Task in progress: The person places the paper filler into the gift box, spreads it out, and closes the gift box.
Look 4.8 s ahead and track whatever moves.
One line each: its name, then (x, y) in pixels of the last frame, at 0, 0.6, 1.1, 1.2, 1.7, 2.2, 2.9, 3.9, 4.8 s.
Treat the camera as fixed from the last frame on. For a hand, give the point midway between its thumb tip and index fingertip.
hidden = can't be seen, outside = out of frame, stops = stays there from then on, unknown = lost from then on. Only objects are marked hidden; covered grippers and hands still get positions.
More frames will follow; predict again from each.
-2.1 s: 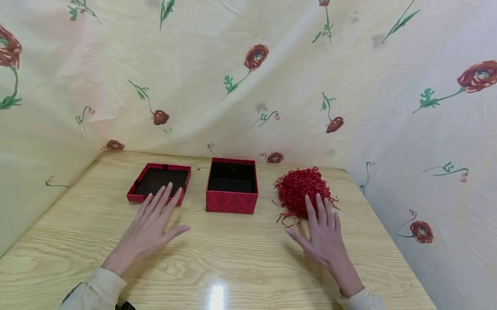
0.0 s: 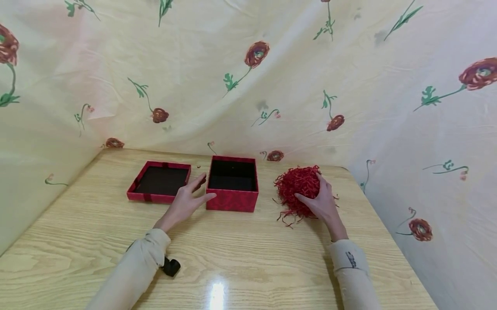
red shredded paper filler: (300, 189) (299, 190) (299, 190) (299, 190) (300, 188) (302, 185) (300, 181) (290, 172) (271, 165)
right hand: (315, 182) (317, 185) (319, 187) (319, 187) (321, 185) (324, 181) (322, 176) (312, 166) (290, 160)

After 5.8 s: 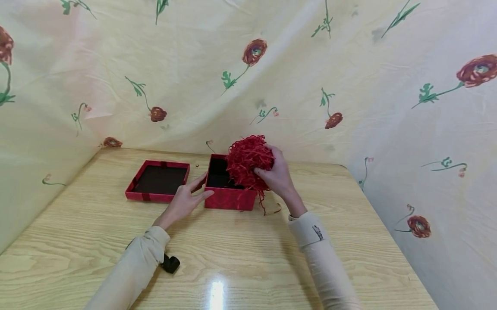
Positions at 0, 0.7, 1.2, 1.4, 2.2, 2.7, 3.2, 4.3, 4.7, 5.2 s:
red shredded paper filler: (249, 161) (244, 162) (242, 163) (240, 166) (233, 169) (229, 172) (228, 173) stops
right hand: (266, 157) (259, 157) (256, 156) (255, 158) (250, 164) (238, 168) (233, 175) (232, 176) (236, 164) (235, 168)

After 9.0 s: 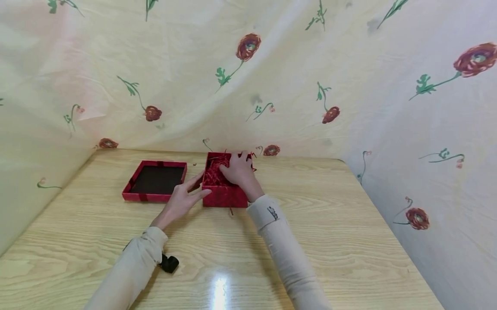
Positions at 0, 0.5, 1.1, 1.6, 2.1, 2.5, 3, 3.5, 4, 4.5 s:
right hand: (235, 159) (236, 164) (233, 164) (235, 165) (225, 184) (224, 180) (228, 172) (230, 175) (228, 178) (223, 174)

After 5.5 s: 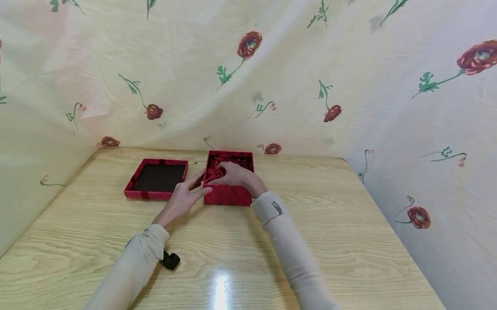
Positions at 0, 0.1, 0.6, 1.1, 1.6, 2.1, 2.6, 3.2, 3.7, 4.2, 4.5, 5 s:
right hand: (221, 175) (222, 175) (222, 175) (223, 172) (223, 173) (222, 171) (231, 175) (229, 175) (233, 169) (258, 166) (271, 180) (277, 204)

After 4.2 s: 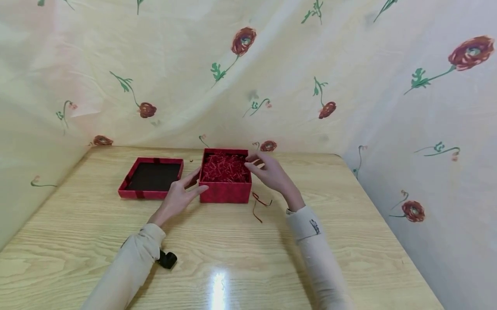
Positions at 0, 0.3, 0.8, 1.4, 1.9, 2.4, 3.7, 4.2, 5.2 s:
loose red paper strand: (258, 201) (258, 201) (258, 201) (253, 203) (252, 202) (245, 179) (227, 153) hidden hidden
right hand: (254, 163) (268, 177) (273, 201) (277, 208) (278, 191) (270, 167) (243, 136) (225, 167) (226, 170)

